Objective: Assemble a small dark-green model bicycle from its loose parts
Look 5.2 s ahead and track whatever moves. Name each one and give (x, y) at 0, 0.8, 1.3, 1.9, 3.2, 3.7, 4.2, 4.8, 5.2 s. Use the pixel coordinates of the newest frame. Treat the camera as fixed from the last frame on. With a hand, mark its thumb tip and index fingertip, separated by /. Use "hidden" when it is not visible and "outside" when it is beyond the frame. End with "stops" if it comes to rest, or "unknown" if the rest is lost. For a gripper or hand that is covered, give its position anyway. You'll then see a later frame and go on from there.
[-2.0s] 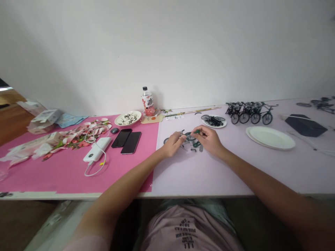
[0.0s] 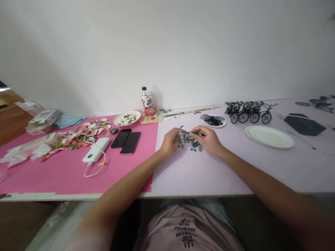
left hand: (181, 133)/(185, 133) (181, 134)/(185, 134) (182, 134)/(185, 133) (183, 134)/(185, 134) (183, 134)/(184, 138) (185, 136)/(185, 140) (185, 136)/(184, 140) (186, 136)/(184, 142) (186, 137)/(182, 142)

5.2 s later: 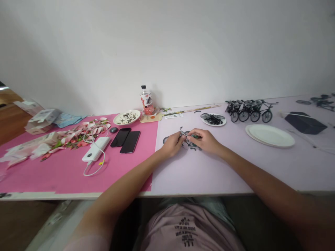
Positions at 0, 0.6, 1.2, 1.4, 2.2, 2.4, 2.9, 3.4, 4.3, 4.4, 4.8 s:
dark-green model bicycle frame: (184, 137) (184, 137) (184, 134) (185, 134) (183, 131) (182, 130) (182, 132) (183, 126) (179, 134) (173, 128) (169, 131)
small green-handled screwdriver: (196, 137) (196, 138) (194, 130) (194, 129) hidden hidden hidden hidden (171, 135) (166, 131) (162, 133)
left hand: (185, 135)/(182, 141) (186, 136)/(182, 142) (186, 134)/(185, 139) (190, 134)/(186, 142) (190, 137)/(188, 138) (188, 139)/(187, 139) (190, 142)/(188, 135) (183, 135)/(182, 136) (182, 132)/(182, 131) (176, 128)/(176, 128) (173, 138)/(167, 137)
right hand: (188, 137)/(187, 138) (187, 138)/(186, 139) (190, 133)/(190, 131) (191, 131)/(191, 129) (187, 136)/(187, 134) (186, 139)/(188, 135) (189, 133)/(189, 132) (193, 127)/(194, 128) (191, 133)/(188, 131) (192, 131)/(190, 130) (193, 131)/(191, 132)

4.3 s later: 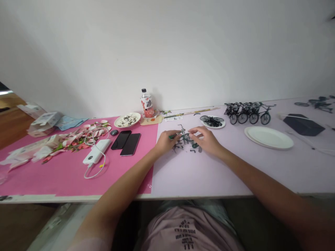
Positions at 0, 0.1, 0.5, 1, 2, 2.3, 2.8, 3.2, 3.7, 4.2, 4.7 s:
dark-green model bicycle frame: (179, 137) (172, 130) (169, 133) (171, 134) (175, 135) (177, 134) (179, 133) (182, 134) (186, 135) stops
small green-handled screwdriver: (171, 137) (166, 133) (162, 135) (165, 136) (169, 137) (173, 139) (173, 139) (174, 141) (172, 141) stops
left hand: (181, 135)/(182, 133) (176, 131)/(175, 130) (173, 141)/(167, 139) (172, 142)/(170, 137) (176, 138)/(174, 137) (181, 141)/(175, 139) (183, 139)/(177, 138) (186, 137)/(182, 140) (186, 136)/(184, 141) (189, 137)/(186, 140) (192, 138)/(188, 143)
right hand: (190, 135)/(188, 133) (192, 133)/(190, 133) (192, 133)/(191, 134) (193, 133)/(191, 134) (194, 138)/(193, 141) (191, 139)/(190, 141) (191, 137)/(187, 131) (191, 134)/(189, 136) (189, 134)/(187, 134) (188, 139)/(186, 131) (187, 140)/(185, 131)

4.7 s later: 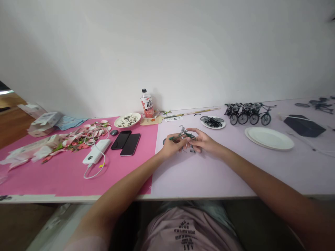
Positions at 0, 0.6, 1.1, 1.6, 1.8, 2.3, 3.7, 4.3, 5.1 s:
left hand: (192, 138)/(188, 143) (191, 137)/(185, 140) (191, 139)/(186, 142) (190, 137)/(184, 141) (188, 136)/(182, 139) (185, 134)/(181, 138) (185, 134)/(181, 138) (185, 135)/(181, 140) (189, 136)/(180, 130)
right hand: (187, 141)/(186, 131) (187, 140)/(188, 136) (190, 134)/(188, 136) (189, 134)/(188, 134) (189, 136)/(188, 134) (191, 140)/(190, 130) (190, 146)/(187, 147) (190, 145)/(189, 147) (192, 131)/(196, 127)

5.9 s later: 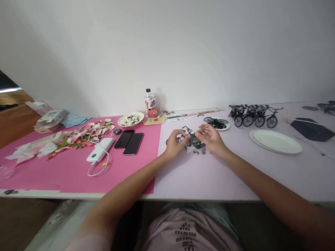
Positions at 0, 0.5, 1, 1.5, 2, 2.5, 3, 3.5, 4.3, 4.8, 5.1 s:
dark-green model bicycle frame: (188, 137) (189, 138) (190, 140) (189, 142) (188, 143) (186, 145) (188, 143) (190, 141) (190, 141) (186, 141) (179, 134)
left hand: (189, 137)/(186, 137) (191, 140)/(188, 136) (191, 137)/(188, 133) (189, 136)/(188, 135) (190, 136)/(189, 138) (190, 135)/(187, 140) (192, 137)/(189, 142) (194, 138)/(190, 141) (193, 138)/(192, 142) (191, 135)/(188, 139) (180, 126)/(177, 131)
right hand: (196, 133)/(200, 129) (194, 134)/(198, 130) (194, 135)/(195, 132) (193, 136)/(191, 133) (193, 137)/(191, 134) (197, 133)/(201, 127) (196, 134)/(199, 128) (195, 135)/(197, 127) (195, 133)/(200, 128) (197, 131)/(203, 126) (199, 129)/(206, 125)

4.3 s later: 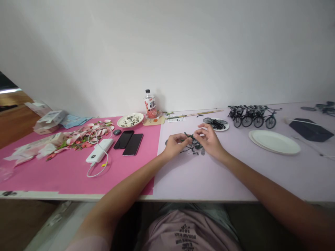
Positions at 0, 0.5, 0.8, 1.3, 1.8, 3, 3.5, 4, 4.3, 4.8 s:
dark-green model bicycle frame: (189, 142) (185, 142) (178, 134) (177, 134) (179, 137) (190, 145) (191, 145) (190, 145) stops
left hand: (192, 139)/(191, 143) (190, 135)/(187, 139) (179, 126)/(177, 131) (178, 125)/(176, 130) (181, 128)/(179, 132) (195, 138)/(192, 142) (194, 138)/(192, 142) (194, 138)/(192, 142) stops
right hand: (194, 134)/(199, 128) (196, 132)/(202, 127) (199, 130)/(205, 125) (197, 131)/(204, 126) (197, 131)/(204, 126) (195, 134)/(202, 129) (195, 134)/(203, 129) (195, 134)/(202, 130) (194, 134)/(200, 130) (194, 134)/(198, 130)

